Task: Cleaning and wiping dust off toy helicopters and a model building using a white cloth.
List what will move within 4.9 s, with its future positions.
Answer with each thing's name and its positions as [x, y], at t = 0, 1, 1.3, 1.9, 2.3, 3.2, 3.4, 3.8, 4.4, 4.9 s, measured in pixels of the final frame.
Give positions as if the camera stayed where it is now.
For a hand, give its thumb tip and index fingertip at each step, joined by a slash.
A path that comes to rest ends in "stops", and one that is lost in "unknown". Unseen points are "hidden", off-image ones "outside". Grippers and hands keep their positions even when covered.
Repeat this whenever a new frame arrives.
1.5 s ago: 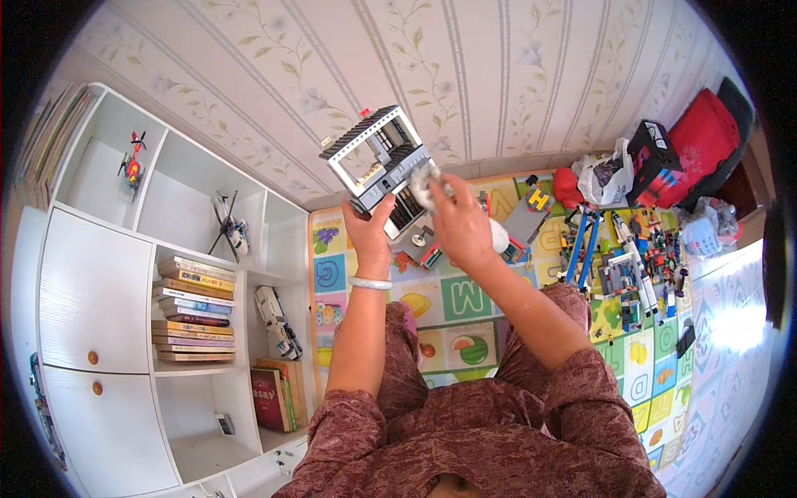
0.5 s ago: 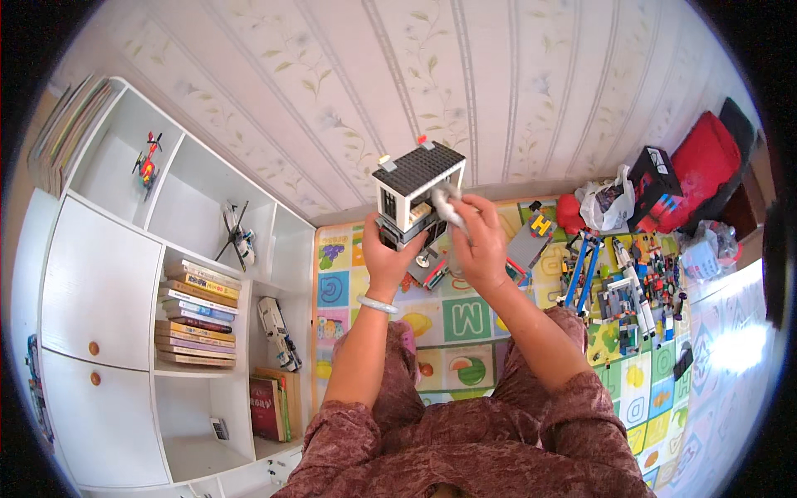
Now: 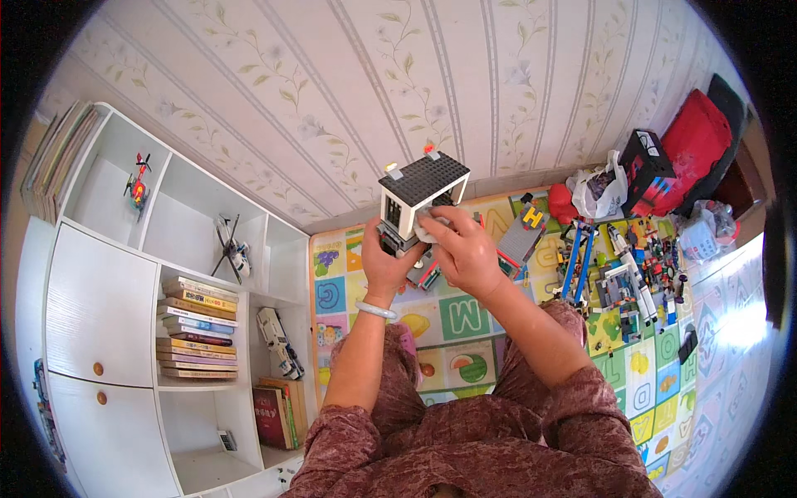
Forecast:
black and white toy brick building: [420, 197] [428, 215] [429, 215] [426, 218] [429, 216] [429, 226] [431, 222] [437, 230] [435, 228] [438, 220]
white cloth: [427, 230] [454, 204] [457, 202] [445, 202] [451, 199] [438, 203] [475, 233] [467, 191] [467, 193] [483, 185]
left hand: [422, 242]/[391, 215] [429, 255]/[402, 226] [427, 256]/[401, 227] [427, 253]/[402, 224] [428, 255]/[403, 227] [430, 255]/[409, 228] [430, 257]/[408, 229] [434, 260]/[413, 229] [430, 258]/[408, 230] [429, 261]/[405, 230]
right hand: [444, 238]/[432, 218] [481, 218]/[467, 200] [480, 221]/[466, 200] [473, 229]/[457, 208] [476, 221]/[464, 200] [469, 231]/[451, 212] [486, 227]/[470, 214] [487, 215]/[471, 199] [487, 212]/[471, 194] [504, 199]/[493, 182]

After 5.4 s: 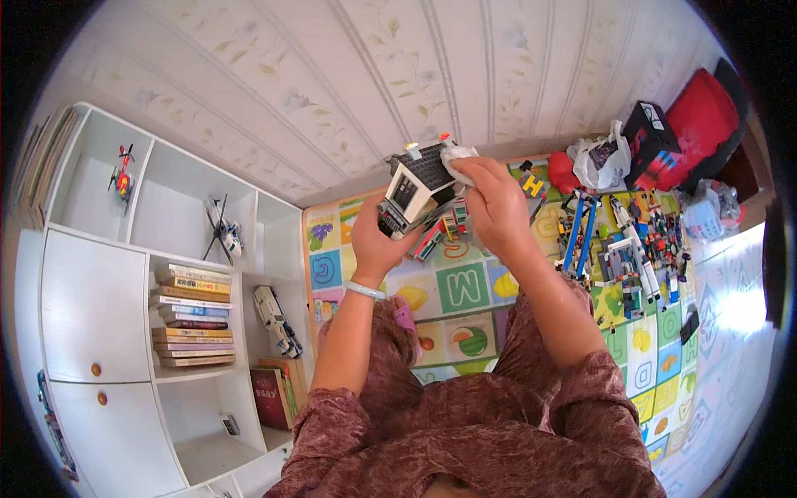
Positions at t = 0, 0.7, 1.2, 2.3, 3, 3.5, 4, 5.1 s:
black and white toy brick building: [417, 187] [417, 175] [415, 176] [417, 168] [384, 180] [308, 297] [249, 414] [215, 394]
white cloth: [458, 162] [435, 185] [424, 193] [455, 231] [490, 247] [490, 237] [497, 238] [505, 246]
left hand: [420, 226]/[390, 197] [421, 220]/[388, 194] [419, 218]/[387, 193] [423, 210]/[385, 185] [401, 222]/[349, 205] [337, 331]/[289, 327] [276, 425]/[259, 436] [228, 399]/[219, 409]
right hand: [478, 186]/[464, 166] [439, 218]/[421, 196] [442, 207]/[427, 187] [459, 196]/[439, 175] [496, 192]/[484, 175] [498, 190]/[488, 178] [500, 192]/[492, 179] [505, 204]/[496, 193]

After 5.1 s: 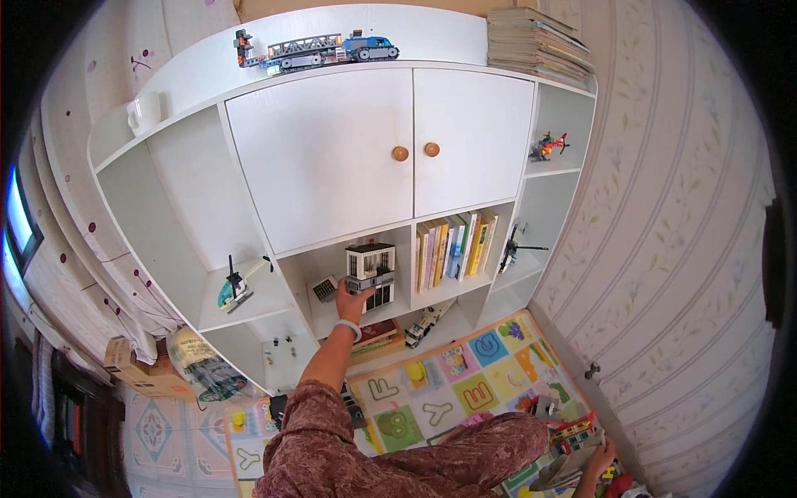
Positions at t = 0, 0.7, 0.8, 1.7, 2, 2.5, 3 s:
left hand: [373, 288]/[353, 277] [369, 298]/[347, 278] [367, 298]/[346, 279] [344, 294]/[330, 284] [336, 294]/[317, 293] [329, 300]/[323, 301] [323, 294]/[323, 290]

